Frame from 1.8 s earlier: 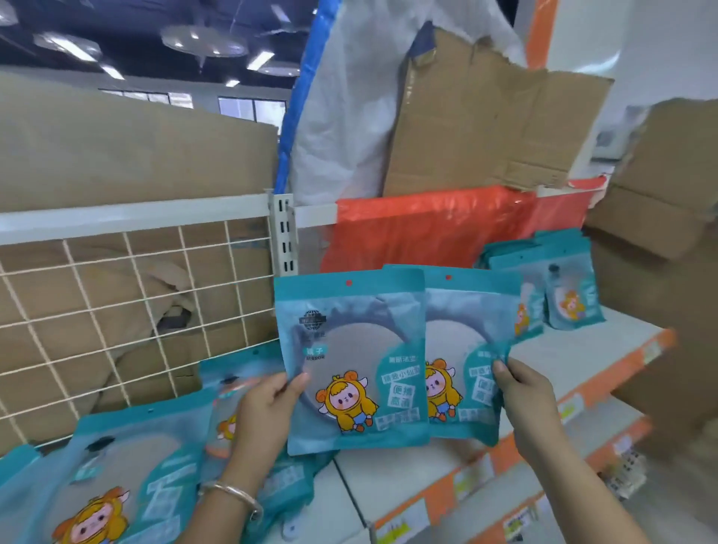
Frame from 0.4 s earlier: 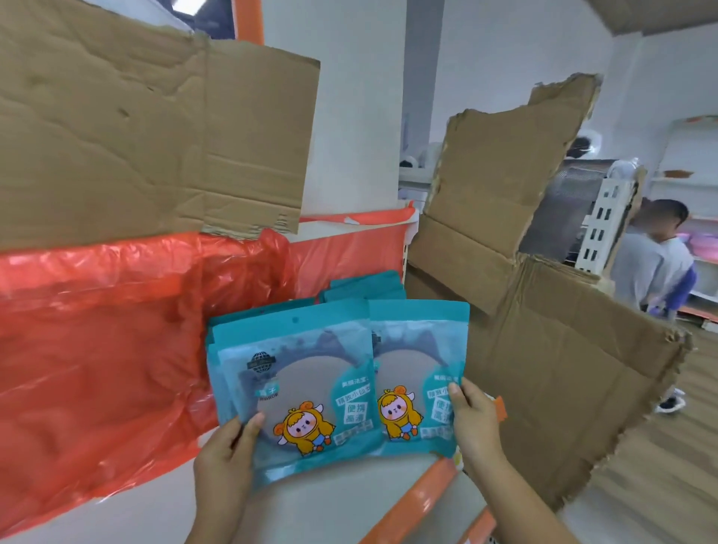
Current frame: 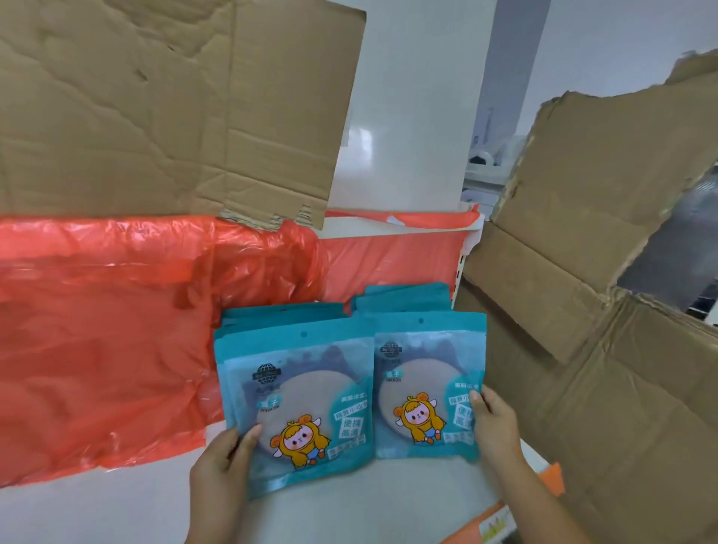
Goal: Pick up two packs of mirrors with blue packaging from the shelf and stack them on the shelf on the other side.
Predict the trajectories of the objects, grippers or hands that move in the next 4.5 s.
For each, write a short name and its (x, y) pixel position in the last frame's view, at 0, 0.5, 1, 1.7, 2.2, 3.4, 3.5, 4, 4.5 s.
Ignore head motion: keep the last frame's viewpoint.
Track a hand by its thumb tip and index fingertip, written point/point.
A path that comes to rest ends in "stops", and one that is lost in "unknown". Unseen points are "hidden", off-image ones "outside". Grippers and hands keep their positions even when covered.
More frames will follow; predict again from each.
blue mirror pack, dark frame: (427, 385) (417, 381) (409, 371) stops
left hand: (259, 431)/(258, 445) (262, 435)/(260, 440) (236, 453)/(236, 447) (228, 452)/(235, 452) (229, 476)/(229, 458) unknown
right hand: (474, 392)/(460, 389) (455, 377)/(455, 374) (394, 401)/(386, 387) (344, 418)/(349, 389) (349, 423)/(351, 383) unknown

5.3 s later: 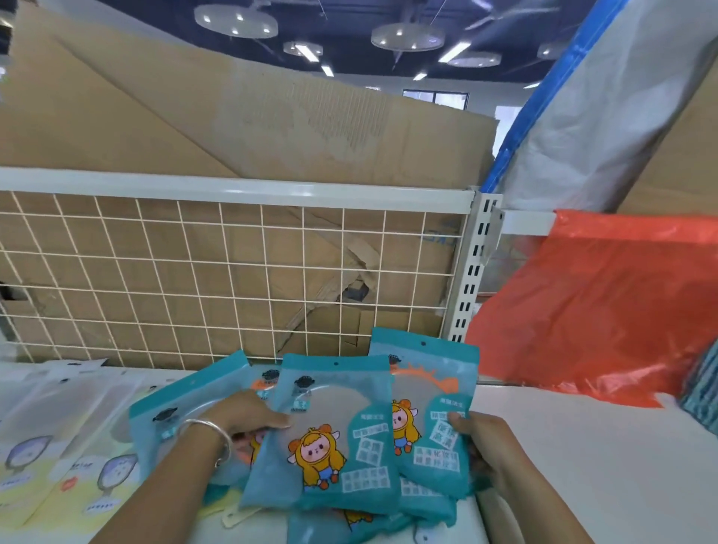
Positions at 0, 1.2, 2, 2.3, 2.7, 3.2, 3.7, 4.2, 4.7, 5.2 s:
blue mirror pack, dark frame: (328, 433) outside outside outside outside outside outside outside outside outside
blue mirror pack, orange frame: (426, 411) outside outside outside outside outside outside outside outside outside
left hand: (291, 422)/(268, 428) outside outside outside outside outside outside outside/(715, 426) outside outside
right hand: (447, 421)/(443, 430) outside outside outside outside outside outside outside outside outside

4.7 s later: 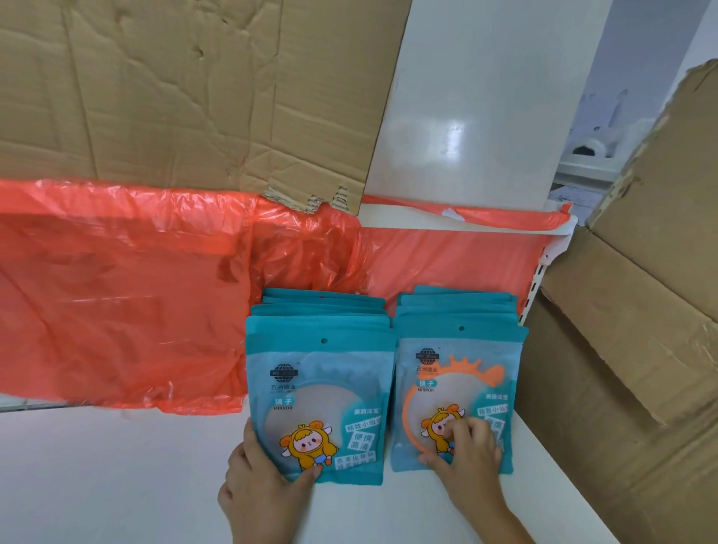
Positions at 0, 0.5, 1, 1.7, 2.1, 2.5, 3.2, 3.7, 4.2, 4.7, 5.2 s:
blue mirror pack, dark frame: (321, 407) (324, 411) (310, 395) stops
left hand: (329, 471)/(249, 422) (329, 473)/(245, 422) (231, 490)/(197, 455) unknown
right hand: (415, 466)/(441, 441) (438, 453)/(441, 442) (359, 462)/(348, 470) outside outside outside outside outside outside outside outside

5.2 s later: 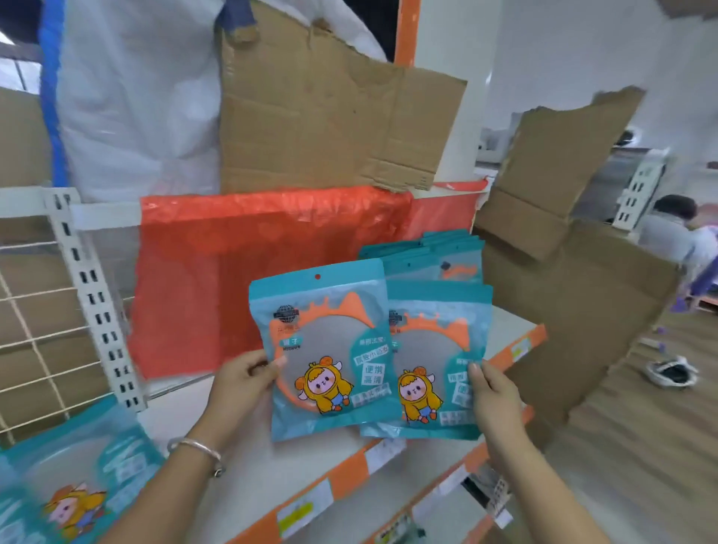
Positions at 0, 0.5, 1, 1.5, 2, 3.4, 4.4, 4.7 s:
blue mirror pack, orange frame: (328, 350) (429, 322) (422, 302) (410, 301) (414, 306) (403, 305) (406, 306) (413, 302)
blue mirror pack, orange frame: (432, 361) (550, 336) (516, 290) (475, 282) (459, 290) stops
left hand: (286, 359)/(279, 382) (401, 330)/(399, 340) (406, 305)/(388, 321) (391, 311)/(392, 314) (389, 315)/(386, 319) (399, 301)/(356, 311) (381, 315)/(349, 319) (388, 322)/(358, 317)
right hand: (473, 365)/(466, 386) (592, 351)/(579, 364) (546, 297)/(538, 307) (500, 285)/(495, 293) (480, 285)/(475, 283) (417, 319)/(421, 297) (426, 332)/(423, 304) (434, 328)/(425, 307)

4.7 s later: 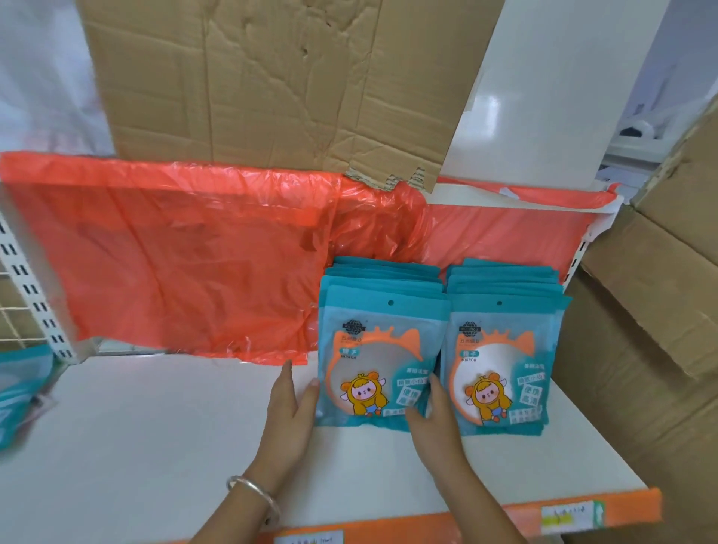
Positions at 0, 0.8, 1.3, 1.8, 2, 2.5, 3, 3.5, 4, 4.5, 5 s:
blue mirror pack, orange frame: (379, 361) hidden hidden hidden hidden hidden hidden (354, 342) (354, 342) hidden hidden
blue mirror pack, dark frame: hidden outside outside outside outside outside outside outside (127, 385) (315, 411) (377, 358)
blue mirror pack, orange frame: hidden outside outside outside outside outside outside outside outside outside (530, 432)
left hand: (313, 377)/(288, 352) outside outside outside outside outside outside outside (20, 387)/(37, 390) (241, 412)/(260, 403) (336, 358)/(344, 356)
right hand: (408, 411)/(411, 373) outside outside outside outside outside outside (10, 386)/(6, 403) outside outside (606, 473)/(579, 481)

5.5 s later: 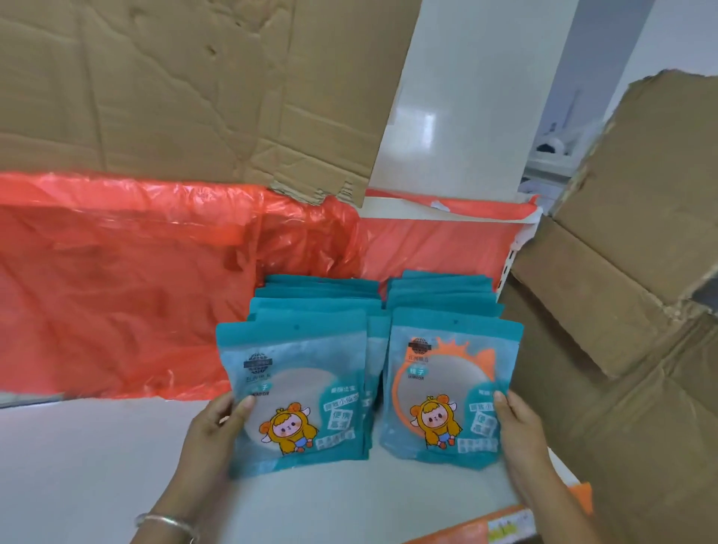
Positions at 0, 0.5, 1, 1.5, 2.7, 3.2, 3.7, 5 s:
blue mirror pack, dark frame: (296, 396) (310, 394) (310, 392) (301, 387) stops
blue mirror pack, orange frame: (447, 388) (439, 390) (441, 388) (441, 388) (441, 388) (441, 388) (446, 377) (460, 353)
left hand: (254, 399)/(266, 391) (275, 386)/(253, 372) (255, 365)/(262, 346) (240, 349)/(255, 338) (252, 350)/(237, 327) (389, 488)/(391, 445) (447, 432)/(393, 403) (185, 379)/(200, 357)
right hand: (495, 394)/(481, 401) (482, 387)/(485, 383) (363, 407)/(370, 377) (327, 376)/(357, 340) (340, 392)/(378, 336) (384, 411)/(388, 380) (436, 428)/(477, 371) (405, 373)/(396, 346)

